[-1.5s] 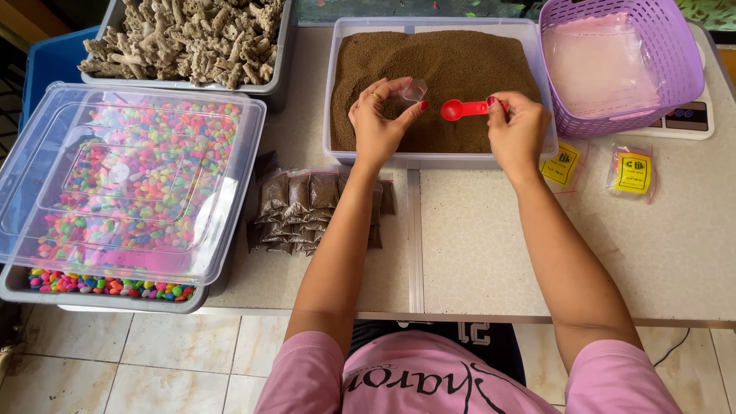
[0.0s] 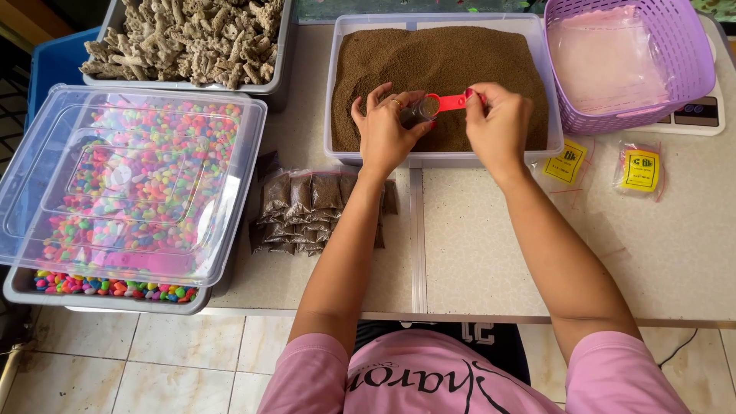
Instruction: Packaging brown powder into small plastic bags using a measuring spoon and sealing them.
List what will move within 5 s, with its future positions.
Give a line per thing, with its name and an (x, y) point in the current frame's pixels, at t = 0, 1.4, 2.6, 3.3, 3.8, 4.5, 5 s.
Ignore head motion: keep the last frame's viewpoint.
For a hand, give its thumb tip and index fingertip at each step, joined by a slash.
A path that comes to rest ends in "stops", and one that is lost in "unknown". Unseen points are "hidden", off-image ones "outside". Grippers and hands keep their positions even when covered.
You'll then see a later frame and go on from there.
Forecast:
red measuring spoon: (446, 102) (456, 116) (465, 109) (454, 142) (462, 140) stops
small clear zip bag: (414, 112) (407, 104) (413, 99) (442, 160) (452, 171) (451, 181) (450, 184)
left hand: (432, 127)/(422, 97) (425, 113)/(412, 88) (432, 109)/(418, 87) (441, 146)/(460, 138) (443, 164)/(444, 155) (446, 172)/(444, 171) (447, 174)/(445, 175)
right hand: (474, 94)/(465, 94) (482, 103)/(477, 103) (493, 107)/(489, 104) (466, 157)/(467, 135) (466, 165)/(464, 164) (462, 171)/(463, 174) (456, 174)/(457, 176)

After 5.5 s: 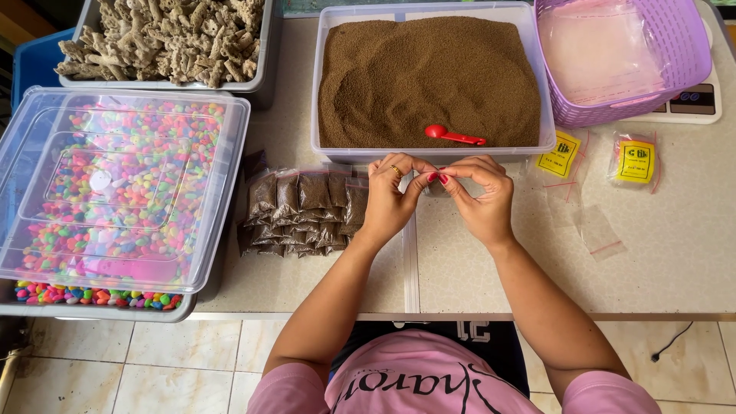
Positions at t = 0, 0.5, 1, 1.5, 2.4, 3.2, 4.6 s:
small clear zip bag: (437, 184) (435, 189) (438, 192) (437, 186) (384, 217) hidden (392, 219)
small clear zip bag: (562, 201) (562, 201) (562, 201) (562, 201) (562, 201) (532, 172) (440, 183)
left hand: (435, 173)/(434, 175) (434, 176)/(430, 181) (437, 179)/(431, 179) (454, 197)/(450, 184) (390, 229)/(370, 196) (428, 251)/(387, 195) (432, 176)/(433, 171)
right hand: (441, 173)/(442, 173) (441, 177)/(443, 180) (440, 180)/(446, 181) (446, 177)/(451, 178) (456, 172)/(456, 165) (530, 183)/(531, 175) (456, 161)/(447, 161)

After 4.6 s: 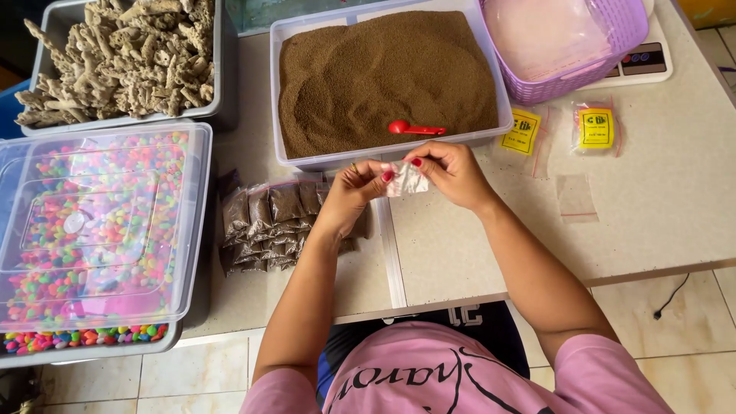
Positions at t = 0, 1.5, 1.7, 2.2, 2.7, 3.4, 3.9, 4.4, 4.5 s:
left hand: (393, 173)/(394, 168) (389, 165)/(390, 167) (380, 160)/(382, 164) (396, 172)/(391, 170) (403, 175)/(394, 180) (398, 171)/(400, 166) (400, 177)/(384, 178) (390, 166)/(395, 161) (388, 170)/(391, 167)
right hand: (413, 156)/(404, 157) (399, 174)/(408, 182) (397, 176)/(400, 179) (396, 174)/(396, 172) (393, 174)/(392, 166) (400, 167)/(403, 169) (398, 176)/(398, 163) (399, 169)/(399, 174) (402, 175)/(407, 180)

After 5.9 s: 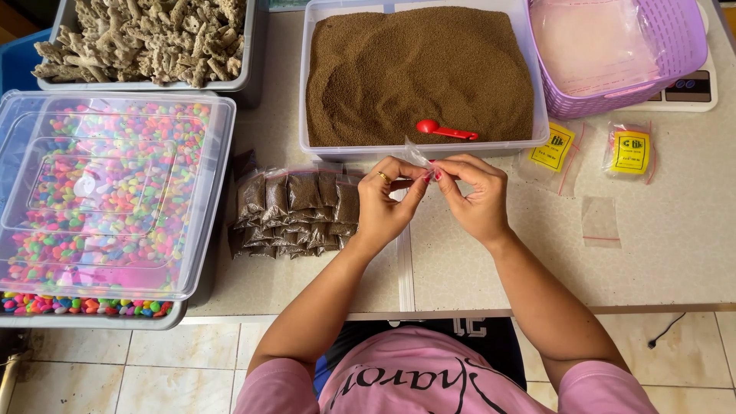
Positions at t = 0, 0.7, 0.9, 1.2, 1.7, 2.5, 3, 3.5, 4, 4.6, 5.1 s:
red measuring spoon: (444, 130) (444, 130) (444, 130) (444, 130) (444, 130) (444, 130) (442, 135) (435, 115) (354, 120) (449, 96) (453, 100)
small clear zip bag: (420, 159) (423, 156) (418, 156) (424, 152) (435, 183) (396, 163) (349, 140) (330, 138) (318, 135) (351, 127) (398, 98)
left hand: (426, 175)/(423, 173) (424, 177)/(420, 178) (420, 178)/(419, 182) (443, 201)/(440, 161) (441, 202)/(438, 174) (413, 175)/(399, 144) (368, 149)/(340, 122) (352, 146)/(318, 118) (342, 143)/(308, 116) (376, 135)/(347, 104) (410, 113)/(402, 78)
right hand: (438, 167)/(430, 166) (441, 166)/(441, 165) (441, 168)/(446, 167) (443, 171)/(447, 171) (437, 177)/(445, 187) (476, 142)/(474, 128) (467, 136)/(467, 132) (459, 106)/(462, 120) (382, 111)/(370, 120) (471, 87)/(458, 87) (483, 90)/(466, 90)

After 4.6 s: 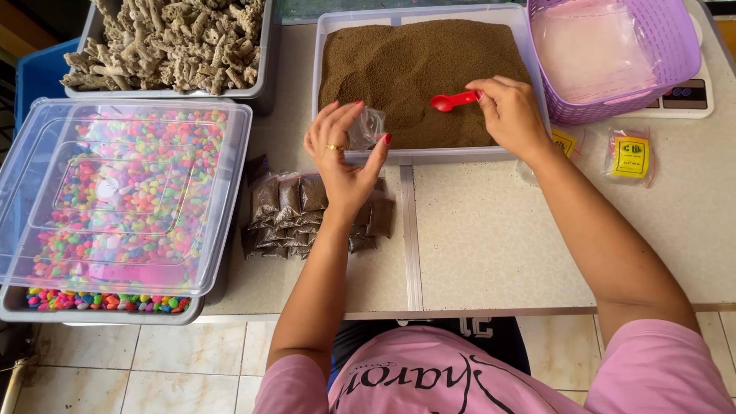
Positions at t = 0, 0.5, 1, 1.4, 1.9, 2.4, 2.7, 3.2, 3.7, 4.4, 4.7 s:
red measuring spoon: (457, 100) (461, 104) (469, 91) (455, 94) (443, 98) (435, 97) (469, 81) (451, 108) (459, 102) (449, 91) (441, 97)
small clear zip bag: (366, 128) (408, 103) (409, 105) (409, 108) (407, 109) (402, 106) (392, 86) (400, 96) (402, 101) stops
left hand: (389, 135)/(363, 105) (420, 116)/(412, 84) (422, 123)/(417, 88) (426, 124)/(418, 91) (425, 122)/(418, 92) (423, 118)/(415, 91) (403, 92)/(394, 70) (414, 107)/(403, 79) (417, 114)/(408, 83) (418, 119)/(411, 87) (417, 120)/(413, 88)
right hand: (478, 92)/(465, 92) (488, 95)/(473, 95) (506, 87)/(493, 83) (493, 84)/(479, 83) (472, 87)/(459, 85) (465, 97)/(455, 91) (506, 80)/(497, 75) (472, 101)/(461, 96) (492, 92)/(479, 92) (489, 83)/(475, 79) (470, 85)/(457, 86)

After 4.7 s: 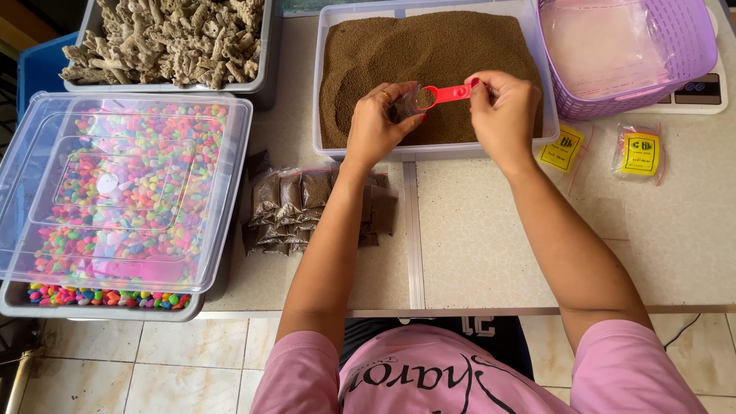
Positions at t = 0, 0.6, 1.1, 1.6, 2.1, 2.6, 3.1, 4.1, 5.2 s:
red measuring spoon: (446, 94) (431, 99) (469, 81) (465, 93) (462, 99) (466, 89) (451, 85) (466, 74) (456, 98)
small clear zip bag: (409, 103) (404, 104) (389, 86) (399, 90) (402, 95) (404, 97) (403, 101) (386, 82) (400, 95)
left hand: (421, 118)/(417, 85) (423, 116)/(415, 83) (400, 92)/(391, 66) (414, 100)/(401, 72) (416, 106)/(406, 77) (416, 109)/(408, 81) (418, 111)/(410, 81) (396, 89)/(387, 63) (416, 106)/(403, 77)
right hand: (477, 82)/(463, 84) (456, 105)/(448, 96) (507, 84)/(496, 77) (483, 88)/(474, 81) (490, 89)/(476, 89) (504, 83)/(490, 81) (492, 77)/(476, 74) (501, 81)/(493, 73) (489, 87)/(475, 88)

